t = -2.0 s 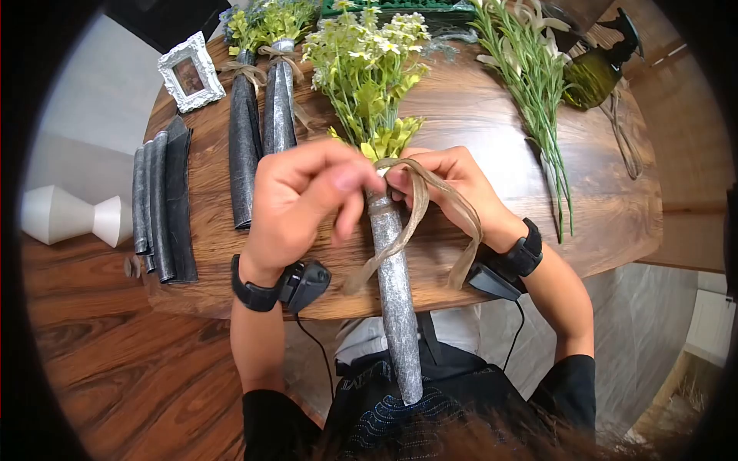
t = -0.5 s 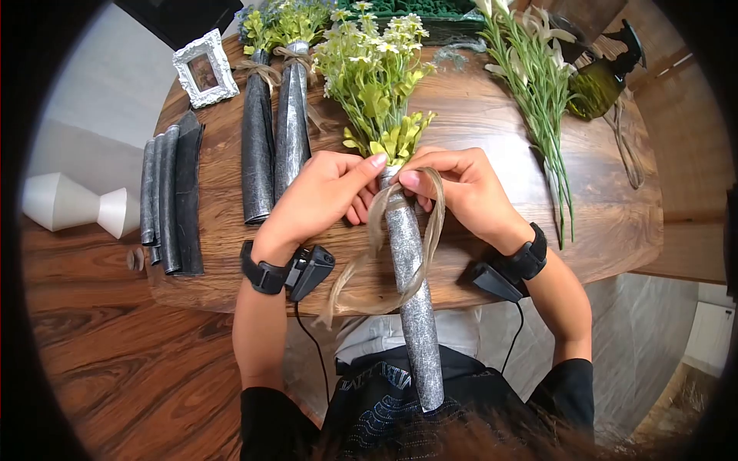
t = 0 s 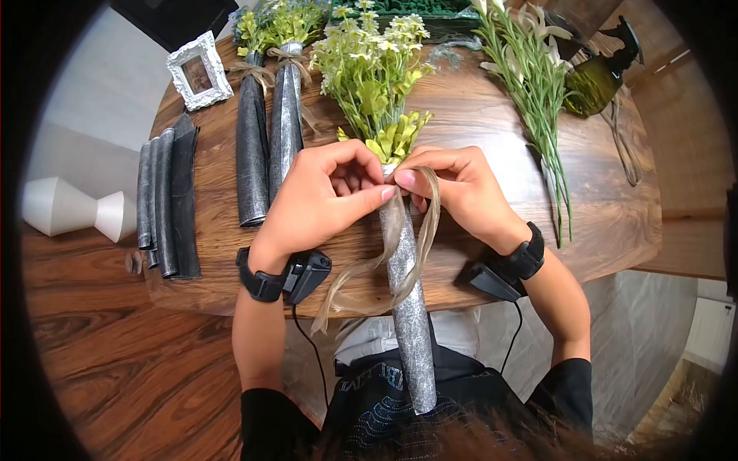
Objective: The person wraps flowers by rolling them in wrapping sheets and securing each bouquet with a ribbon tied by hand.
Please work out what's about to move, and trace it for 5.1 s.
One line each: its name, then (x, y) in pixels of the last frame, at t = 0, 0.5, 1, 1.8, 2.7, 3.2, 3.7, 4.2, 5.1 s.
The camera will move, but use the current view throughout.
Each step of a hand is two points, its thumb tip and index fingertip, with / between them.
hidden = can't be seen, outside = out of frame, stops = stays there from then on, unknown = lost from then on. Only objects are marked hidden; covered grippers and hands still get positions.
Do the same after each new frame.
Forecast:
left hand: (387, 191)/(379, 185) (380, 195)/(383, 184) (379, 198)/(381, 189) (387, 194)/(383, 189) (386, 189)/(382, 189) (391, 185)/(387, 184) (388, 177)/(390, 172) (392, 187)/(394, 181) (391, 179)/(396, 172)
right hand: (402, 178)/(394, 180) (398, 182)/(392, 182) (396, 183)/(392, 183) (399, 188)/(392, 185) (400, 189)/(397, 181) (404, 186)/(410, 178) (405, 185)/(408, 177) (404, 192)/(408, 182) (406, 181)/(410, 174)

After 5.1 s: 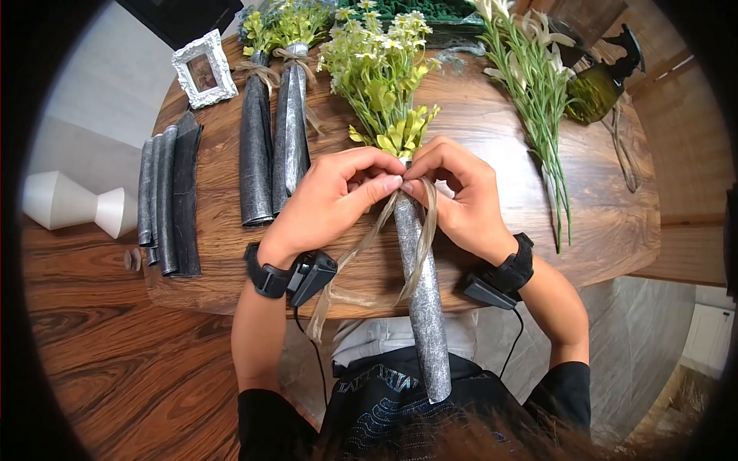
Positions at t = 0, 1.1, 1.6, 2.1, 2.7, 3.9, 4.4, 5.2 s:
left hand: (395, 182)/(400, 175) (401, 192)/(399, 181) (401, 198)/(389, 190) (389, 189)/(395, 181) (385, 192)/(387, 185) (383, 188)/(391, 176) (387, 192)/(389, 185) (385, 191)/(390, 184)
right hand: (409, 184)/(414, 177) (409, 186)/(412, 180) (402, 192)/(407, 183) stops

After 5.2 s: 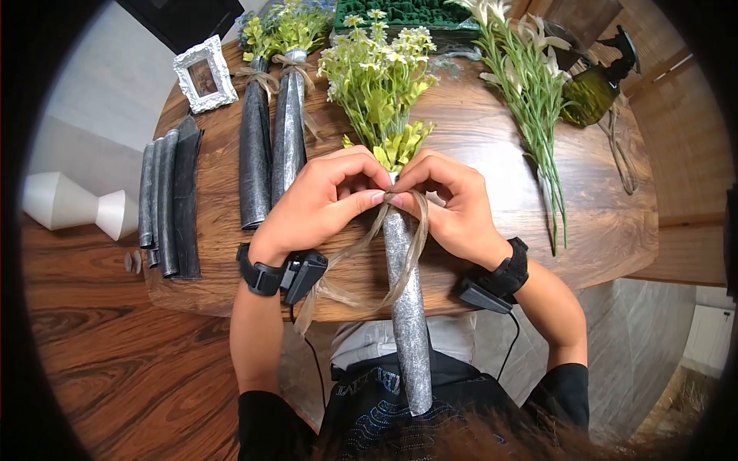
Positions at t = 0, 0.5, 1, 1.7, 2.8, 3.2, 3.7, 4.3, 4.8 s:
left hand: (380, 196)/(385, 188) (382, 199)/(381, 192) (380, 186)/(374, 186) (379, 189)/(373, 179) (385, 202)/(384, 180) (366, 204)/(368, 186) (344, 167)/(340, 154) (325, 157)/(322, 145) (306, 142)/(301, 132)

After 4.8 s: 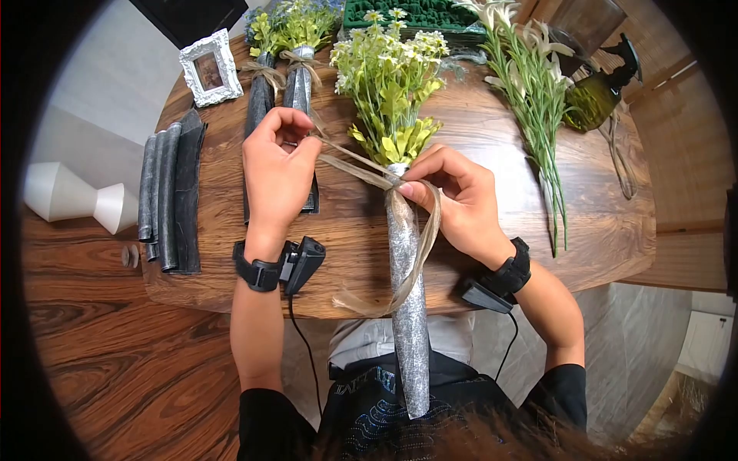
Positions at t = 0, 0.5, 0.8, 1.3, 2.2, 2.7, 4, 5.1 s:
left hand: (314, 137)/(310, 127) (315, 117)/(333, 127) (304, 110)/(314, 138) (277, 110)/(275, 145) (214, 123)/(225, 150) (222, 121)/(235, 145) (376, 155)/(387, 161) (396, 175)/(384, 193)

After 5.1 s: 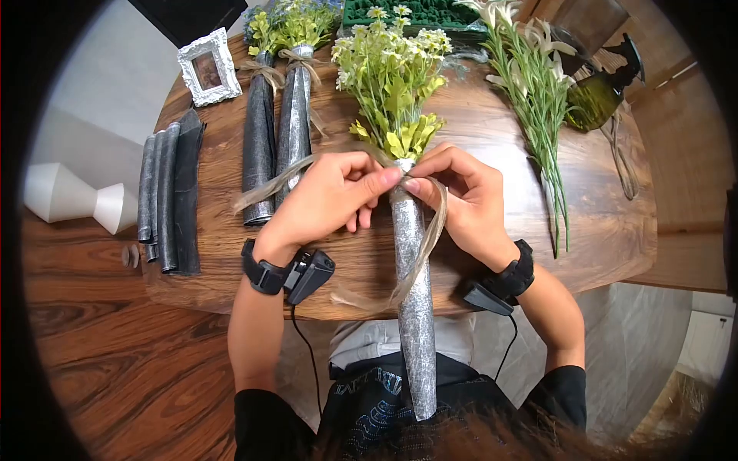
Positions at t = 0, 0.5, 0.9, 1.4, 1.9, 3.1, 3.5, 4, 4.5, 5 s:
white daisy bouquet in silver wrap: (407, 213) (399, 205) (388, 207) (394, 212) (396, 215) (401, 211) (398, 217) (399, 213) (400, 220) (400, 228)
sheer tan ribbon: (405, 176) (393, 167) (388, 172) (393, 184) (401, 174) (400, 174) (401, 180) (399, 174) (402, 169) (385, 171)
left hand: (397, 176)/(384, 194) (368, 156)/(362, 172) (358, 135)/(370, 145) (365, 134)/(373, 162) (408, 199)/(403, 188) (379, 142)/(390, 171) (368, 136)/(371, 176) (355, 129)/(379, 173) (397, 169)/(408, 206) (403, 179)/(418, 195)
right hand: (408, 188)/(415, 179) (440, 157)/(413, 166) (465, 134)/(418, 179) (464, 131)/(440, 194) (446, 140)/(415, 183) (407, 180)/(405, 181) (407, 186)/(402, 186) (405, 180)/(399, 178) (404, 194)/(395, 195) (395, 214)/(393, 204)

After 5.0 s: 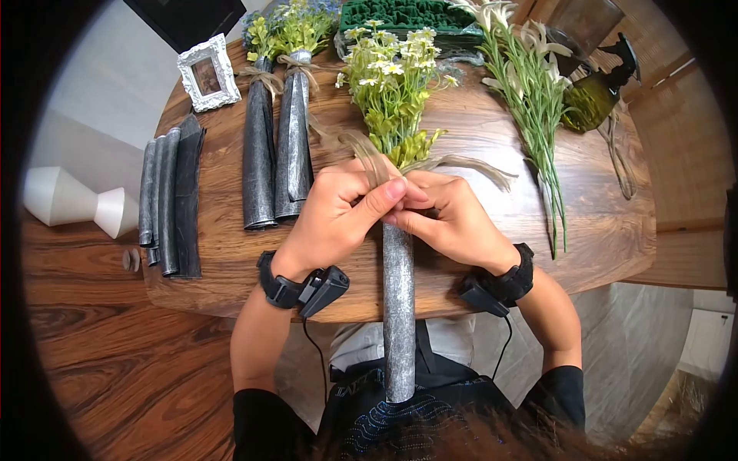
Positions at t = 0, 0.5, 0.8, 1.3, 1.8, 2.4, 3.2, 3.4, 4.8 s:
white daisy bouquet in silver wrap: (398, 230) (399, 231) (398, 229) (394, 227) (392, 231) (394, 232) (412, 217) (408, 217) (403, 219)
sheer tan ribbon: (382, 175) (383, 181) (389, 186) (401, 186) (397, 191) (396, 195) (409, 190) (406, 192) (403, 193)
left hand: (399, 183)/(415, 198) (410, 202)/(417, 201) (386, 173)/(404, 174) (384, 192)/(379, 191) (391, 208)/(377, 209) (382, 192)/(345, 226) (389, 244)/(374, 209) (390, 247)/(373, 191) (395, 210)/(392, 193)
right hand: (393, 217)/(390, 208) (390, 218)/(394, 208) (394, 211)/(396, 212) (395, 204)/(398, 215) (392, 211)/(395, 222) (392, 205)/(397, 221) (413, 176)/(413, 193) (410, 180)/(410, 196) (401, 191)/(403, 200)

